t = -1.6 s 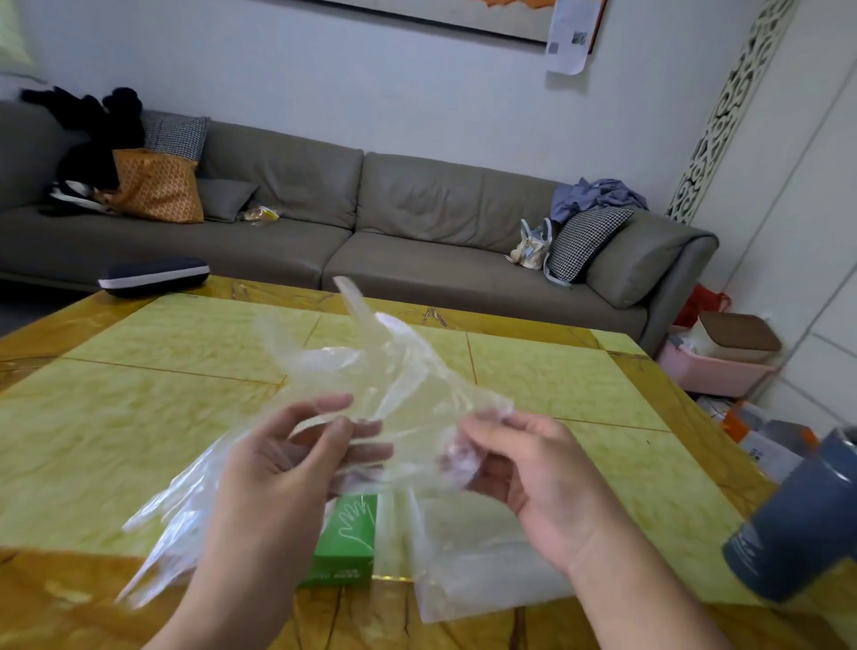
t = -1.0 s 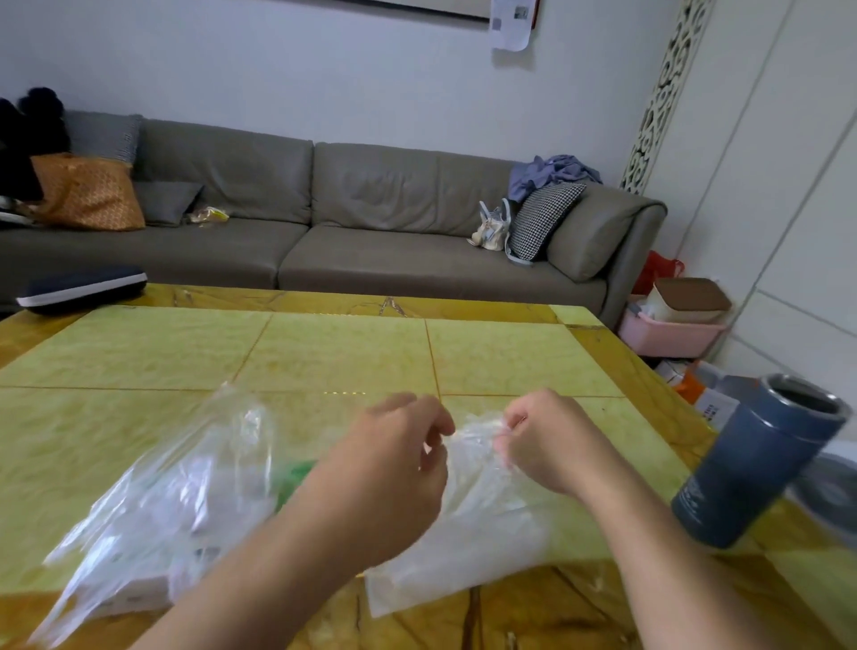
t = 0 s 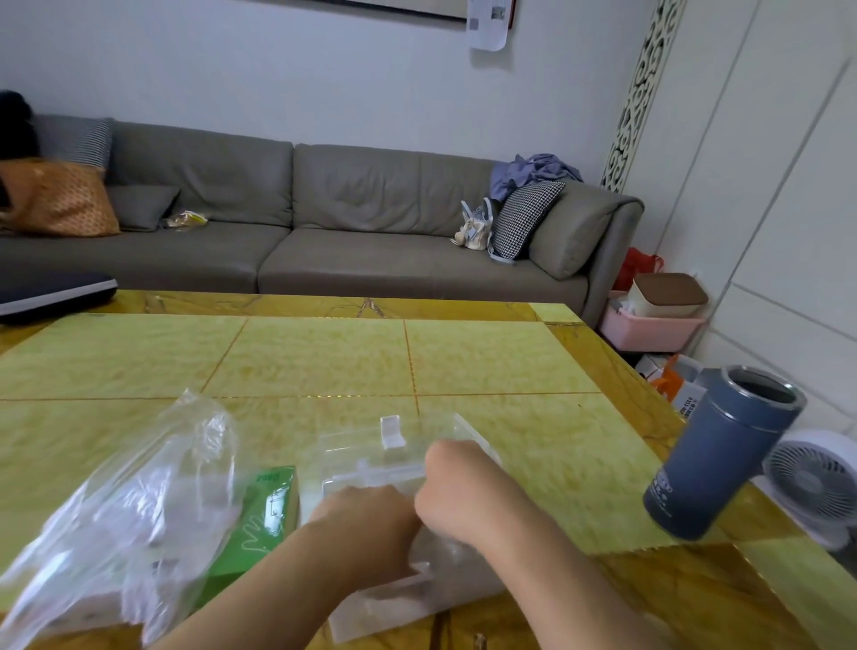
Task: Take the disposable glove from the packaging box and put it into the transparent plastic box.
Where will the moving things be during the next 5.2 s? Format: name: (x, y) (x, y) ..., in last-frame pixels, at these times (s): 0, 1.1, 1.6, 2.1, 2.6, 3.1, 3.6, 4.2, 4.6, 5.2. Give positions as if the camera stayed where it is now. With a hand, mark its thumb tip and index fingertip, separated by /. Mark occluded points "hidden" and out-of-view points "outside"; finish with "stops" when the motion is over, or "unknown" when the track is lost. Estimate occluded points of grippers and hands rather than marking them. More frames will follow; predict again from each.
clear disposable glove: (428, 539) (408, 555) hidden hidden hidden hidden hidden hidden hidden hidden
clear disposable glove: (134, 509) (134, 509) (134, 509) (160, 440) (239, 503) (369, 453) (438, 510) (438, 529) (410, 549) (417, 558)
left hand: (422, 554)/(409, 526) (362, 521)/(372, 519) (147, 421)/(129, 393) (149, 397)/(161, 402) (197, 422)/(196, 411) (236, 384)/(246, 347) (428, 528)/(413, 494) (403, 573)/(409, 522) (420, 553)/(417, 524) (387, 567)/(380, 523)
right hand: (452, 493)/(439, 504) (456, 516)/(449, 520) (421, 469)/(401, 483) (375, 444)/(355, 431) (328, 416)/(335, 432) (446, 410)/(454, 430) (474, 471)/(480, 484) (459, 458)/(466, 459) (427, 528)/(433, 544) (428, 571)/(438, 495)

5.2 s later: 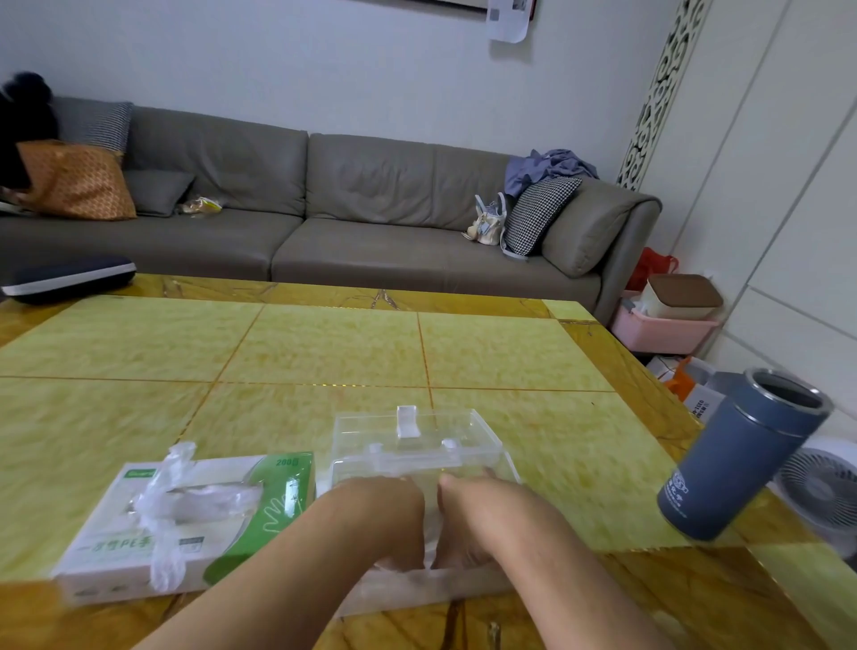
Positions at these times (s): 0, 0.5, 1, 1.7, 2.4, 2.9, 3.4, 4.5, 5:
clear disposable glove: hidden hidden hidden hidden (195, 489) (171, 481) (185, 520) (245, 453) (307, 451)
green and white glove packaging box: (190, 523) (190, 523) (190, 523) (190, 523) (174, 534) (170, 515) (108, 592) (169, 581) (169, 581)
left hand: (404, 554)/(395, 511) (398, 533)/(406, 499) (406, 523)/(407, 509) (216, 491)/(223, 466) (177, 426)/(185, 432) (186, 416)/(183, 445) (211, 444)/(187, 491) (225, 404)/(219, 447) (212, 374)/(251, 415)
right hand: (443, 560)/(452, 486) (453, 555)/(458, 488) (459, 536)/(449, 508) (422, 452)/(399, 461) (252, 593)/(224, 528) (247, 572)/(236, 571) (169, 569)/(210, 420) (311, 406)/(297, 425) (405, 376)/(396, 405)

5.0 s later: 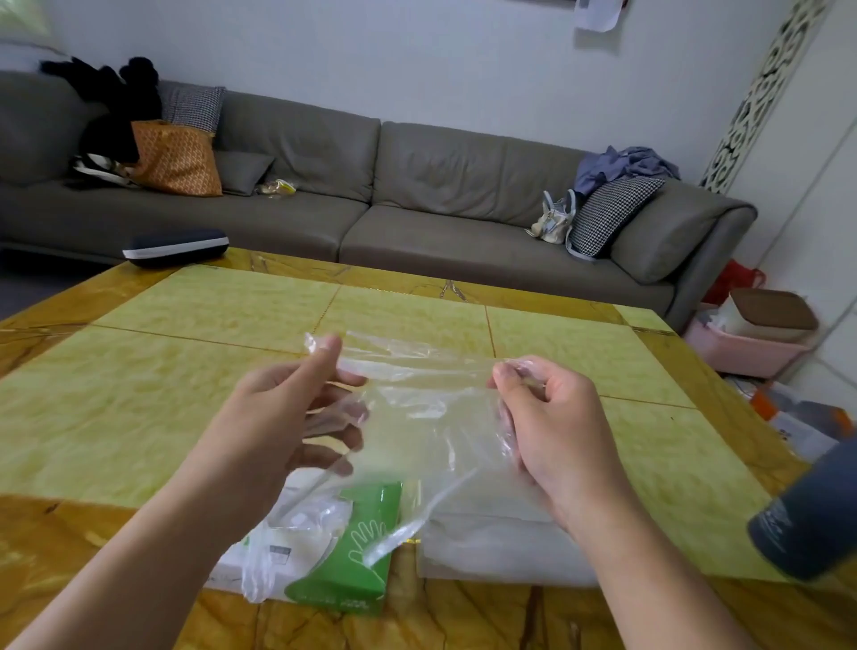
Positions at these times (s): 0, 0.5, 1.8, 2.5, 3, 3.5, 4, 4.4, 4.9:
clear disposable glove: (415, 429) (483, 392) (551, 507) (518, 525) (511, 521) hidden hidden hidden hidden
clear disposable glove: (268, 543) (268, 543) (268, 543) (268, 543) (268, 543) (268, 543) (256, 528) (234, 505) (247, 485)
green and white glove packaging box: (305, 543) (305, 543) (305, 543) (305, 543) (305, 543) (305, 543) (252, 539) (248, 536) (255, 545)
left hand: (343, 346)/(366, 388) (452, 400)/(454, 417) (545, 529)/(509, 505) (513, 518)/(501, 498) (474, 505)/(477, 504) (361, 417)/(393, 416) (267, 485)/(299, 484) (264, 481)/(266, 481) (302, 416)/(306, 413)
right hand: (509, 367)/(497, 395) (580, 354)/(568, 376) (546, 452)/(592, 464) (533, 521)/(529, 511) (550, 515)/(535, 520) (524, 460)/(491, 453) (285, 540)/(282, 496) (281, 535)/(293, 491) (292, 494)/(306, 475)

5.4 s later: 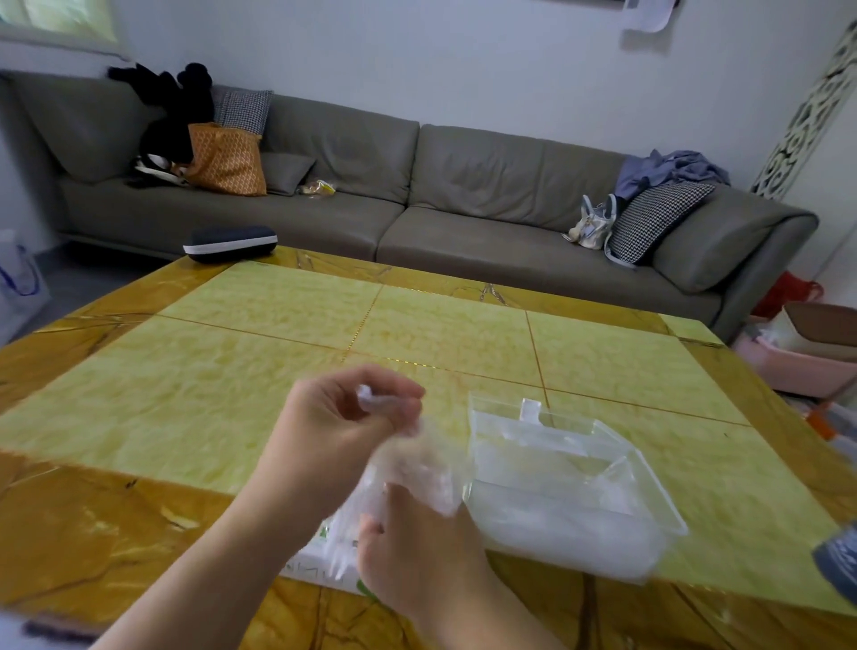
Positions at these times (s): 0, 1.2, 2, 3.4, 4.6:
clear disposable glove: (395, 469) (485, 440) (482, 461) (470, 388) (518, 503)
green and white glove packaging box: (359, 536) (362, 509) stops
left hand: (412, 407)/(418, 398) (484, 425)/(481, 434) (445, 410)/(448, 396) (416, 398)/(423, 399) (491, 512)/(503, 510)
right hand: (369, 507)/(372, 491) (473, 427)/(469, 443) (523, 418)/(511, 426) (529, 414)/(530, 439) (536, 433)/(527, 434)

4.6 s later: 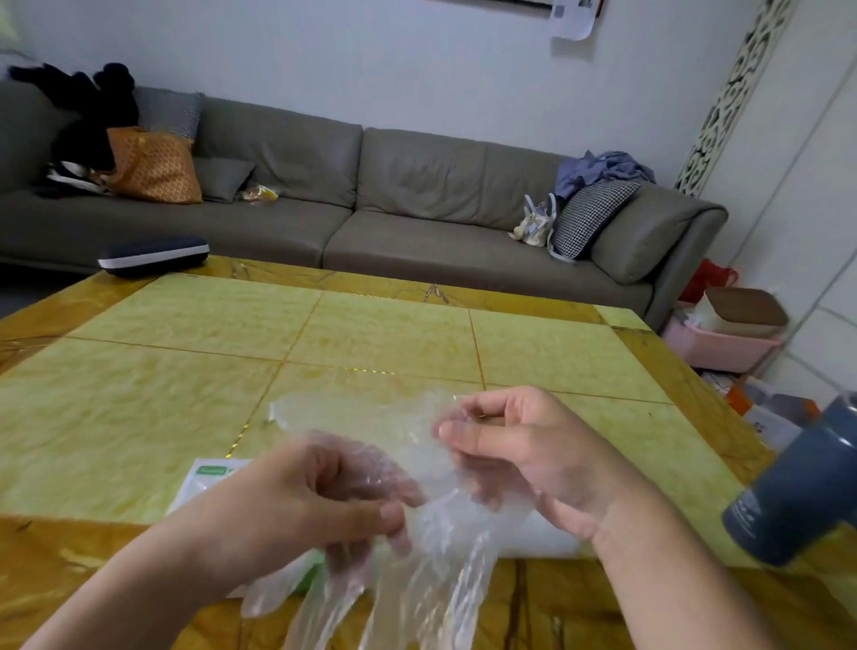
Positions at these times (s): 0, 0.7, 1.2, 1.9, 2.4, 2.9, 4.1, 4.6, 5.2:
clear disposable glove: (402, 503) (509, 460) (520, 495) (482, 513) (485, 525) hidden hidden hidden hidden
clear disposable glove: hidden hidden hidden hidden hidden hidden (278, 462) (291, 453) (301, 474)
green and white glove packaging box: (261, 516) (261, 516) (261, 516) (261, 516) (261, 516) (261, 516) (270, 526) (257, 538) (269, 532)
left hand: (397, 513)/(411, 509) (490, 464)/(497, 467) (487, 545)/(496, 504) (458, 521)/(486, 486) (456, 500)/(456, 509) (343, 427)/(365, 433) (282, 393)/(292, 423) (291, 405)/(319, 437) (291, 498)/(295, 491)
right hand: (442, 429)/(441, 431) (552, 440)/(567, 458) (577, 456)/(577, 454) (511, 516)/(499, 505) (502, 506)/(505, 507) (521, 468)/(505, 478) (311, 599)/(266, 545) (314, 447)/(307, 450) (351, 444)/(317, 457)

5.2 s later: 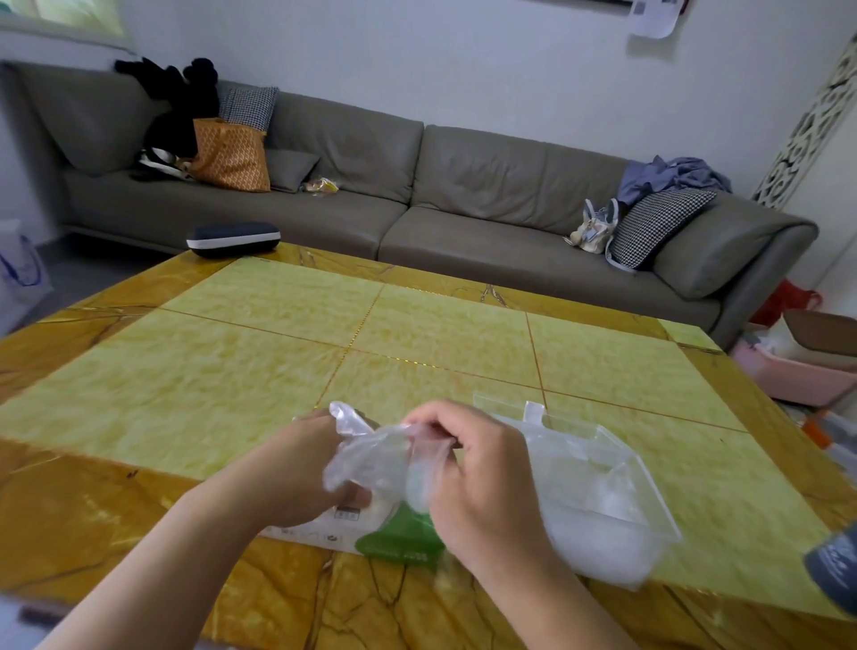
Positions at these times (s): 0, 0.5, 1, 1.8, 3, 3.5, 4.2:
clear disposable glove: (388, 458) (467, 472) (463, 454) (465, 387) (588, 493) (591, 513) (554, 524)
green and white glove packaging box: (355, 509) (360, 478) stops
left hand: (370, 480)/(376, 474) (425, 469)/(438, 411) (421, 408)/(441, 397) (409, 368)/(427, 339) (555, 500)/(566, 505) (562, 550)/(557, 507) (540, 474)/(549, 483)
right hand: (435, 436)/(406, 444) (483, 401)/(481, 432) (528, 392)/(514, 422) (541, 410)/(533, 412) (641, 464)/(648, 473) (659, 469)/(658, 467) (567, 513)/(565, 513)

